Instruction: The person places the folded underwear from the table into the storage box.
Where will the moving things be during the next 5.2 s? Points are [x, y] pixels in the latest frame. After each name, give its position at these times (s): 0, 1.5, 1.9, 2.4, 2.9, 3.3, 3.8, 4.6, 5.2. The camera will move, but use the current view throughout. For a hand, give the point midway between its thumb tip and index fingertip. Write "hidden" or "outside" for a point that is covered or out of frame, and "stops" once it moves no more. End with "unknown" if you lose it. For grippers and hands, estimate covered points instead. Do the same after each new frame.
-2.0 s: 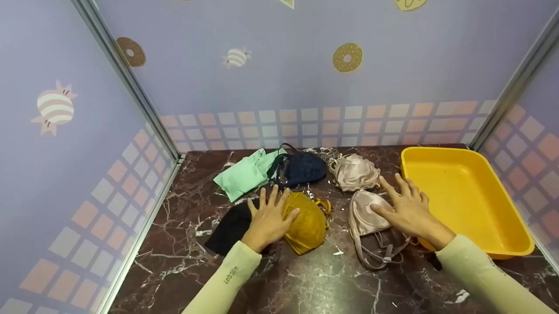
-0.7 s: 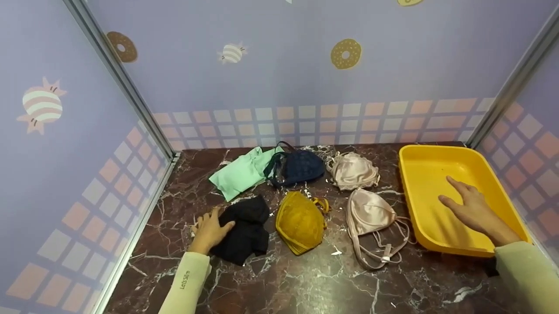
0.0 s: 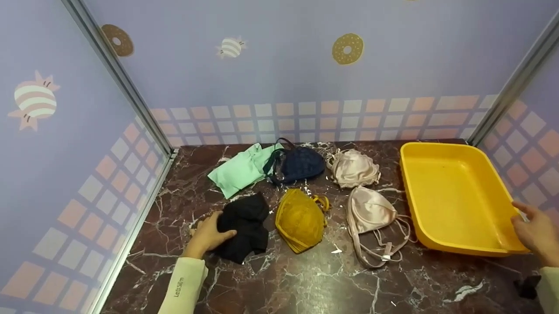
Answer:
black folded bra: [243, 227] [242, 228] [241, 226] [246, 213] [288, 187] [347, 178] [411, 178] [419, 206] [421, 213]
yellow plastic storage box: [460, 197] [445, 189] stops
left hand: [225, 217] [225, 226] [226, 215] [234, 197] [277, 172] [335, 162] [400, 164] [416, 193] [410, 195]
right hand: [512, 206] [510, 218] [509, 217] [506, 215] stops

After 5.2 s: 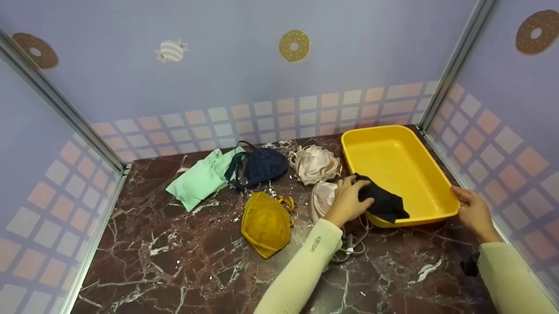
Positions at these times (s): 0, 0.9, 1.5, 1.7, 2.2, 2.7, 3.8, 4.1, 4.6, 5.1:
mustard yellow bra: [266, 224] [266, 224] [266, 224] [266, 224] [262, 227] [265, 225] [268, 205] [275, 195] [298, 179] [344, 168]
left hand: [368, 186] [318, 180] [271, 183] [260, 189] [253, 203] [257, 208] [265, 194] [271, 186] [292, 172] [334, 163]

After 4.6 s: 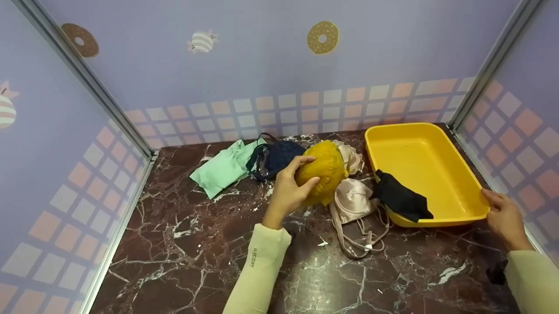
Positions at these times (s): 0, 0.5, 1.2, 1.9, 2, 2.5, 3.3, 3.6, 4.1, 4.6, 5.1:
mustard yellow bra: [321, 171] [380, 162] [428, 174] [420, 187] stops
pale pink satin bra with long straps: [353, 200] [353, 200] [353, 200] [353, 200] [353, 200] [353, 200] [355, 198] [356, 197] [356, 197] [348, 193] [333, 176]
left hand: [315, 165] [358, 157] [409, 167] [398, 186] [399, 189] [381, 182] [343, 183] [343, 186] [343, 188] [335, 185] [318, 171]

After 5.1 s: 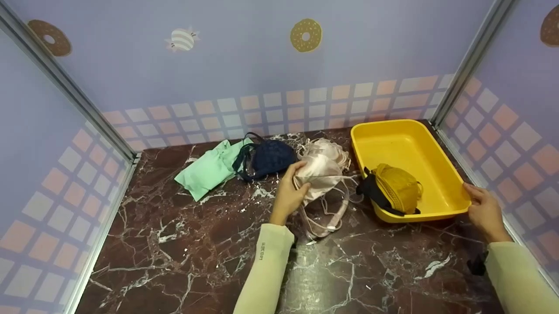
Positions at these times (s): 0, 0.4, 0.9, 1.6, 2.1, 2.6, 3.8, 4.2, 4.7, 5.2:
pale pink satin bra with long straps: [319, 175] [316, 159] [326, 147] [383, 114] [444, 110] [450, 121] [406, 189] stops
left hand: [305, 170] [299, 157] [308, 147] [356, 120] [411, 117] [424, 124] [400, 178] [404, 175] [365, 159] [299, 154]
right hand: [465, 190] [465, 190] [465, 190] [464, 189] [465, 188] [462, 188] [456, 178] stops

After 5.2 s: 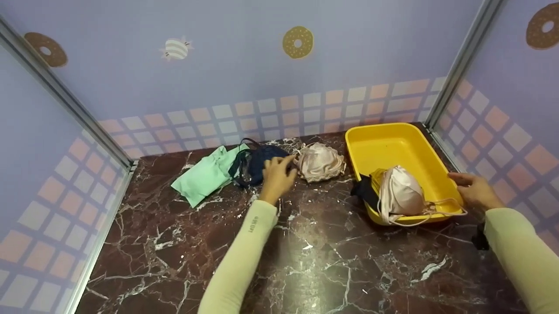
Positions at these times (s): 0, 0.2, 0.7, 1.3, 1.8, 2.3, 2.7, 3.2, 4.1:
mint green folded bra: [205, 175] [205, 175] [205, 175] [204, 174] [204, 174] [204, 181] [205, 189] [207, 199] [213, 205]
left hand: [294, 158] [271, 158] [222, 176] [207, 185] [208, 186] [213, 192] [214, 200] [209, 197] [202, 196]

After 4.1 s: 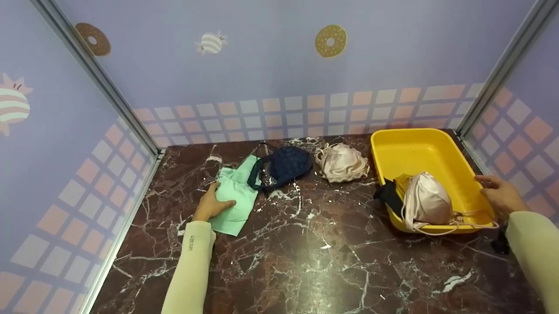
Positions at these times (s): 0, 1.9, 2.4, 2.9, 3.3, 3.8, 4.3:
mint green folded bra: [234, 197] [250, 162] [291, 152] [335, 149] [377, 144] [399, 154] [394, 169]
left hand: [224, 188] [238, 147] [278, 137] [322, 133] [364, 131] [387, 149] [383, 160]

